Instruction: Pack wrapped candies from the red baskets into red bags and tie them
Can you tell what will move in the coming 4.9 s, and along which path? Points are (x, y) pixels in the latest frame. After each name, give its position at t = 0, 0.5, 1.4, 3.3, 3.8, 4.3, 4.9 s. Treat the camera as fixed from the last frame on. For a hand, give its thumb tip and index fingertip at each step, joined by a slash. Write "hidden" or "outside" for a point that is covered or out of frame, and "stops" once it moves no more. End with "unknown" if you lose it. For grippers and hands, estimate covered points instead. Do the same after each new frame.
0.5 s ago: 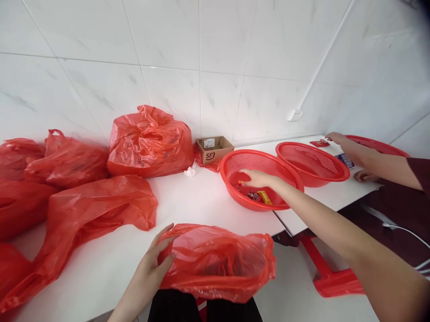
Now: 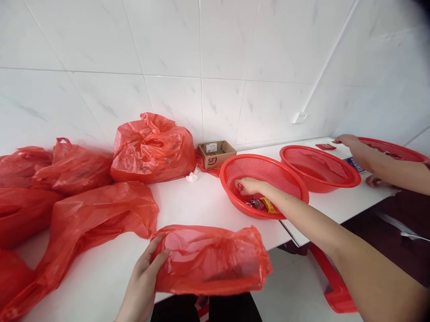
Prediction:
small red plastic bag: (215, 260) (212, 247) (208, 248) (204, 247) (205, 245) (206, 246) (203, 250)
handful of red wrapped candies: (240, 186) (220, 219) (210, 239) stops
dark red wrapped candy: (256, 204) (256, 203) (256, 203) (199, 226) (195, 251) stops
right hand: (243, 195)/(243, 191) (218, 226)/(214, 217) (261, 213)/(248, 194) (192, 240)/(190, 228) (225, 195)/(226, 186) (249, 218)/(243, 214) (210, 215)/(208, 205)

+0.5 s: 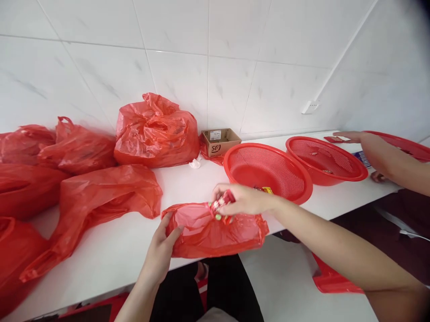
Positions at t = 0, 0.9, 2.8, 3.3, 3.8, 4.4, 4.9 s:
small red plastic bag: (214, 230) (210, 230) (205, 229) (207, 227) (208, 228) (205, 232) (201, 235)
handful of red wrapped candies: (222, 204) (212, 222) stops
dark red wrapped candy: (258, 192) (257, 191) (202, 210) (197, 232) stops
left hand: (181, 221)/(177, 210) (182, 231)/(178, 215) (178, 231)/(174, 216) (177, 235)/(173, 218) (178, 235)/(174, 218) (178, 233)/(175, 216) (164, 237)/(159, 223)
right hand: (221, 210)/(217, 202) (262, 201)/(250, 183) (194, 222)/(192, 211) (227, 182)/(229, 174) (250, 206)/(244, 202) (213, 199)/(212, 190) (248, 223)/(239, 208)

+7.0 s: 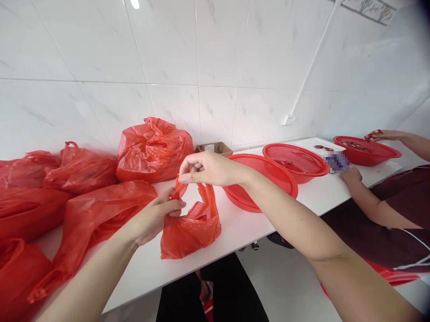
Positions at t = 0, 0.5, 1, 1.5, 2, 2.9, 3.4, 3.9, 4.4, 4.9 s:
small red plastic bag: (190, 228) (189, 230) (187, 227) (189, 229) (191, 214) (195, 229) (195, 232) (195, 226) stops
left hand: (184, 198)/(180, 198) (189, 186)/(200, 203) (194, 208)/(193, 207) (185, 201)/(190, 193) (162, 243)/(168, 241) (181, 223)/(185, 220) (188, 220)/(192, 217) (183, 245)/(187, 249) (187, 209)/(191, 205) (185, 207)/(189, 210)
right hand: (183, 178)/(187, 177) (175, 186)/(176, 183) (193, 189)/(187, 193) (192, 199)/(191, 202) (212, 185)/(210, 189) (206, 203)/(202, 203) (202, 212)/(198, 213) (202, 195)/(200, 198) (185, 196)/(181, 195) (191, 193)/(191, 190)

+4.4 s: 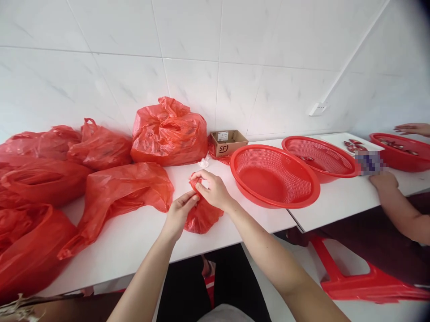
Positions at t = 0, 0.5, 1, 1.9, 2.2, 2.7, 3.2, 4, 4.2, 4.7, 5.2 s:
small red plastic bag: (203, 213) (203, 215) (199, 207) (193, 221) (193, 222) (193, 220) (200, 219) (199, 223) (199, 226) (199, 236) (199, 247)
left hand: (198, 196)/(202, 192) (197, 194)/(200, 197) (199, 205)/(195, 204) (199, 209)/(196, 208) (196, 210)/(193, 210) (193, 206)/(193, 205) (195, 203)/(191, 210) (198, 213)/(194, 210) (195, 212)/(191, 211) (196, 215)/(198, 208) (204, 218)/(200, 219)
right hand: (197, 182)/(193, 181) (203, 181)/(203, 178) (205, 202)/(203, 190) (196, 213)/(192, 213) (196, 214)/(193, 209) (204, 208)/(202, 201) (214, 200)/(211, 202) (206, 212)/(201, 209) (201, 215)/(199, 214) (201, 215)/(201, 213) (215, 220)/(210, 222)

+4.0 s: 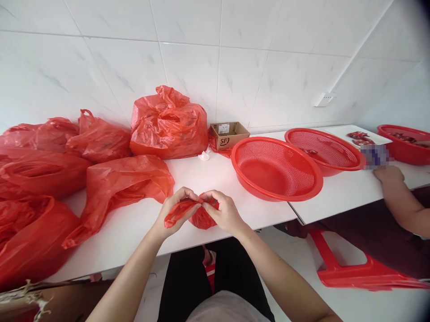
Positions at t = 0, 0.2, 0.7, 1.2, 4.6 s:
small red plastic bag: (200, 215) (199, 218) (199, 227) (199, 238) hidden
left hand: (198, 206)/(194, 202) (195, 204)/(191, 203) (196, 207)/(198, 200) (204, 210)/(200, 211) (120, 212)/(113, 210)
right hand: (206, 204)/(201, 201) (201, 207)/(199, 206) (201, 207)/(201, 206) (215, 212)/(210, 214) (205, 228)/(200, 229)

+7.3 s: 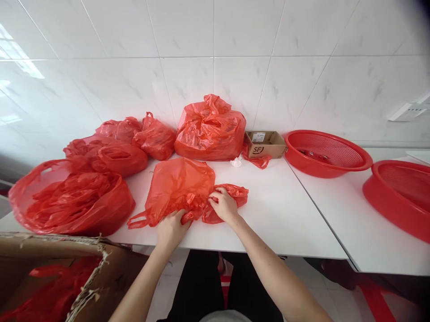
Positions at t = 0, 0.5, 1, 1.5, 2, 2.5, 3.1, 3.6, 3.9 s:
large flat red plastic bag: (176, 185) (169, 187) (169, 189) (170, 191) (166, 179) stops
small red plastic bag: (225, 201) (229, 211) (242, 209) (241, 218) (242, 217) (244, 210) (235, 208) (240, 210) (239, 212)
left hand: (190, 219)/(188, 216) (196, 199)/(194, 198) unknown
right hand: (211, 199)/(209, 199) (215, 205)/(210, 203) (246, 195)/(241, 185) (255, 206)/(248, 191) (255, 208)/(248, 194) (291, 206)/(292, 198) (280, 205)/(269, 195) (277, 206)/(269, 194) (265, 214)/(258, 205)

